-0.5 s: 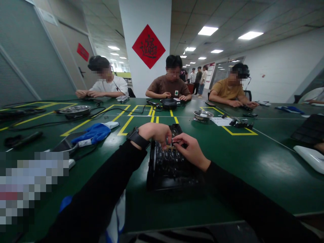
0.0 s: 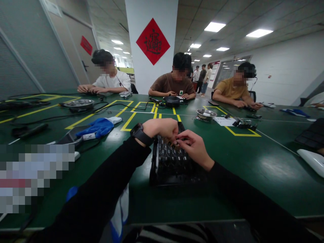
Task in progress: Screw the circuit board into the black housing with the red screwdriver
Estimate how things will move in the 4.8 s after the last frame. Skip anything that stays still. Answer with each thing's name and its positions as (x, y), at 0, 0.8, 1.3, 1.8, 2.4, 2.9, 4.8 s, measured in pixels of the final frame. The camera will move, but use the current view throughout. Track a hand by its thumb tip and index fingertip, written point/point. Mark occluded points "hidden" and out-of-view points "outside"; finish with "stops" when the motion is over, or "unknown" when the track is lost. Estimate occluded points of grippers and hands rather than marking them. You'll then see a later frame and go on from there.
small circuit board: (175, 142) (164, 152) (166, 148) (165, 160) (171, 164) (167, 167) (170, 166)
black plastic housing: (173, 155) (171, 154) (171, 148) (172, 144) stops
left hand: (175, 144)/(171, 142) (164, 140)/(159, 139) unknown
right hand: (179, 142)/(177, 139) (173, 148)/(174, 148) (174, 144)/(175, 143) (171, 155)/(172, 153) (176, 157)/(169, 158) (177, 165)/(171, 166) (173, 159)/(171, 160)

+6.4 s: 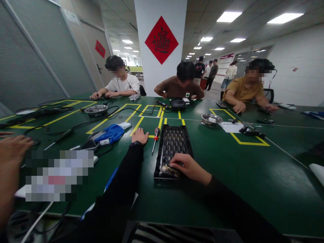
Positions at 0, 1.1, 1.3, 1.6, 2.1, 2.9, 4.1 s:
small circuit board: (170, 171) (170, 169) (170, 170) (170, 170) (171, 171) (167, 172) (167, 177)
left hand: (148, 133)/(142, 129) (149, 131)/(143, 129) (151, 128)/(146, 126) (152, 124)/(148, 121) (148, 133)/(147, 129) (163, 134)/(163, 138) (162, 136)/(167, 147)

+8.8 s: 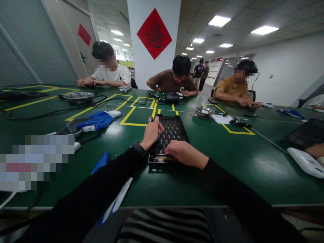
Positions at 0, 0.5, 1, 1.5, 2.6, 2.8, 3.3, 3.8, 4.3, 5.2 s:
left hand: (157, 117)/(164, 131) (158, 117)/(163, 131) (158, 118)/(164, 131) (158, 118)/(163, 131) (157, 117)/(163, 131) (158, 118)/(163, 131) (154, 117)/(161, 129) (155, 118)/(159, 128) (159, 119)/(162, 129) (170, 126)/(166, 132)
right hand: (169, 152)/(166, 155) (169, 152)/(167, 156) (169, 152)/(167, 155) (168, 153)/(166, 155) (168, 152)/(166, 155) (168, 152)/(167, 155) (170, 149)/(165, 151) (163, 136)/(162, 137) (163, 137)/(163, 138) (167, 130)/(171, 127)

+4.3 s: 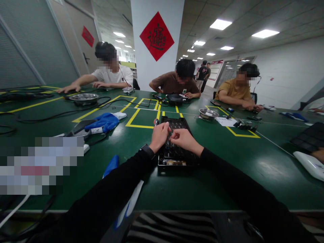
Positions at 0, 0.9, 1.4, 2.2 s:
left hand: (168, 122)/(171, 132) (179, 129)/(175, 135) (177, 126)/(175, 130) (168, 121)/(170, 128)
right hand: (172, 140)/(172, 140) (177, 133)/(180, 130) (180, 129)/(178, 129) (172, 150)/(171, 151)

